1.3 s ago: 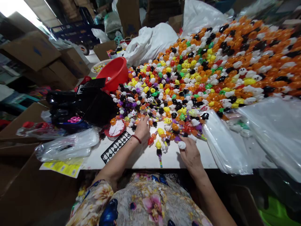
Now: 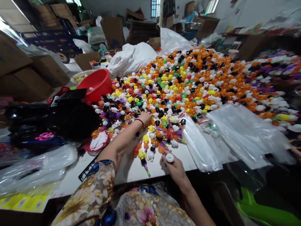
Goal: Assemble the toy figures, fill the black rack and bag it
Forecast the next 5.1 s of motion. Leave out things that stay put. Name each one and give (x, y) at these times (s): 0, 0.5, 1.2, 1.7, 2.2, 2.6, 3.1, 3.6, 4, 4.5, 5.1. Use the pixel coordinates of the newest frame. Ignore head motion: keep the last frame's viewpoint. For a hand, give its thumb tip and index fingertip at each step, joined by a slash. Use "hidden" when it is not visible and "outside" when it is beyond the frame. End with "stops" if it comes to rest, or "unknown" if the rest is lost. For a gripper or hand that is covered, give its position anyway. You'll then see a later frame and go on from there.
yellow glue bottle with white base: (169, 158) (166, 160) (152, 169) (150, 172) (164, 145) (179, 152) stops
yellow toy figure: hidden (144, 141) (139, 157) (140, 161) hidden hidden hidden hidden hidden hidden hidden
white toy figure: hidden hidden hidden hidden hidden (146, 162) (144, 153) hidden hidden hidden hidden
white and orange toy figure: hidden hidden hidden hidden hidden hidden hidden (175, 138) (179, 145) (164, 146) (163, 151)
left hand: (150, 120)/(153, 118) (143, 145)/(144, 143) (141, 156)/(142, 157) (142, 159)/(142, 165) (123, 145)/(123, 142) (136, 144)/(134, 144) (143, 143)/(142, 141) (150, 126)/(154, 124) (156, 120)/(156, 120) (153, 136)/(152, 143) (153, 140)/(153, 148)
right hand: (162, 156)/(160, 151) (159, 153)/(156, 149) (148, 161)/(147, 157) (144, 164)/(144, 163) (163, 141)/(165, 132) (147, 153)/(144, 142) (146, 147)/(138, 137) (168, 137)/(164, 135) (174, 146)/(171, 145) (162, 147)/(159, 142) (166, 153)/(157, 146)

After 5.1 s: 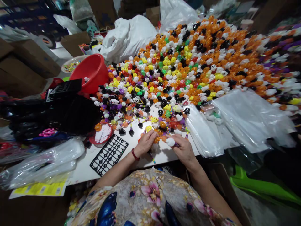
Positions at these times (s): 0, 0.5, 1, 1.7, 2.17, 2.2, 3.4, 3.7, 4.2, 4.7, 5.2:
white and orange toy figure: (168, 141) (165, 143) (182, 122) hidden hidden hidden hidden hidden hidden hidden hidden
white toy figure: hidden hidden hidden (164, 132) (156, 133) (156, 134) (179, 119) hidden hidden hidden hidden
left hand: (158, 131)/(157, 138) (159, 134)/(157, 141) (147, 121)/(148, 123) (145, 114)/(145, 112) (149, 130)/(148, 126) (149, 131)/(148, 127) (147, 125)/(148, 123) (139, 119)/(138, 118) (141, 120)/(144, 120) (137, 115)/(138, 114) (141, 116)/(144, 114)
right hand: (171, 143)/(162, 136) (163, 144)/(163, 145) (176, 124)/(175, 119) (161, 137)/(159, 131) (159, 137)/(154, 132) (159, 138)/(154, 132) (176, 125)/(175, 118) (166, 131)/(163, 124) (157, 137)/(152, 129) (160, 140)/(158, 130) (158, 141)/(155, 132)

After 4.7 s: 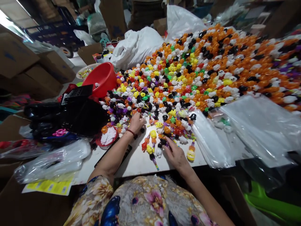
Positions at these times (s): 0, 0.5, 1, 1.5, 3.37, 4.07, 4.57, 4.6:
left hand: (142, 119)/(142, 118) (146, 120)/(149, 118) (150, 123)/(146, 122) (159, 135)/(155, 137) (154, 131)/(156, 138) (154, 123)/(153, 127) (157, 113)/(158, 112) (159, 113)/(160, 111)
right hand: (164, 146)/(162, 135) (162, 147)/(159, 137) (163, 145)/(161, 137) (163, 146)/(160, 139) (162, 142)/(160, 144) (162, 139)/(161, 128) (164, 144)/(160, 133) (164, 144)/(160, 134)

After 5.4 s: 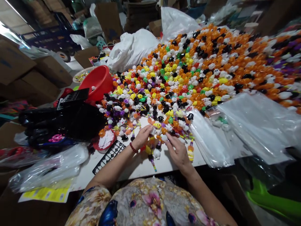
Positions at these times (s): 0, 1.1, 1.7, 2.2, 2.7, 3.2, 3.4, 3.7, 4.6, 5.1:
white toy figure: (164, 137) (160, 149) hidden hidden hidden hidden hidden hidden hidden hidden
left hand: (154, 126)/(157, 130) (158, 138)/(158, 148) (143, 133)/(143, 131) (138, 112)/(142, 105) (148, 119)/(147, 125) (155, 130)/(155, 136) (155, 133)/(155, 140) (156, 136)/(157, 144) (157, 130)/(157, 132) (143, 117)/(142, 112)
right hand: (166, 141)/(163, 133) (159, 150)/(160, 153) (158, 139)/(154, 130) (159, 143)/(155, 133) (160, 142)/(158, 132) (160, 146)/(156, 136) (160, 146)/(158, 140) (158, 147)/(158, 146) (160, 137)/(153, 127) (161, 142)/(160, 130)

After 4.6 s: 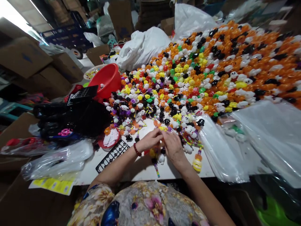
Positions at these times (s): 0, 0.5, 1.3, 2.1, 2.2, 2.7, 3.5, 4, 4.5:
orange toy figure: hidden (166, 143) (163, 145) (159, 153) (162, 143) hidden hidden hidden hidden
red toy figure: hidden (147, 149) (147, 149) (147, 149) (147, 149) (147, 149) (147, 149) (142, 154) (144, 158)
left hand: (163, 133)/(163, 136) (149, 119)/(148, 113) (157, 144)/(157, 144) (159, 141)/(158, 149) (155, 132)/(157, 139) (146, 122)/(146, 119) (125, 141)/(126, 147) (128, 153)/(132, 157) (134, 156)/(135, 164)
right hand: (166, 141)/(160, 131) (167, 147)/(166, 134) (167, 149)/(162, 142) (162, 154)/(157, 152) (171, 145)/(167, 140) (163, 140)/(158, 135) (139, 145)/(137, 143) (139, 164)/(138, 161) (138, 169)/(136, 169)

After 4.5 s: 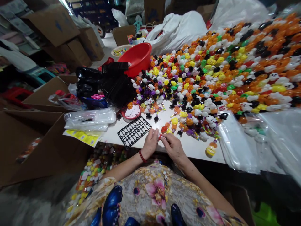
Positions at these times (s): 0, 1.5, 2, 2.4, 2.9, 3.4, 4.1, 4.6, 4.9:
black and white toy figure: hidden hidden (164, 114) (162, 125) (159, 123) (159, 130) hidden hidden hidden
right hand: (161, 138)/(158, 138) (150, 106)/(150, 99) (155, 112)/(157, 110) (156, 126)/(157, 118) (161, 127)/(158, 122) (159, 129)/(156, 130) (168, 107)/(167, 108) (170, 109)/(166, 106) (175, 116)/(174, 109)

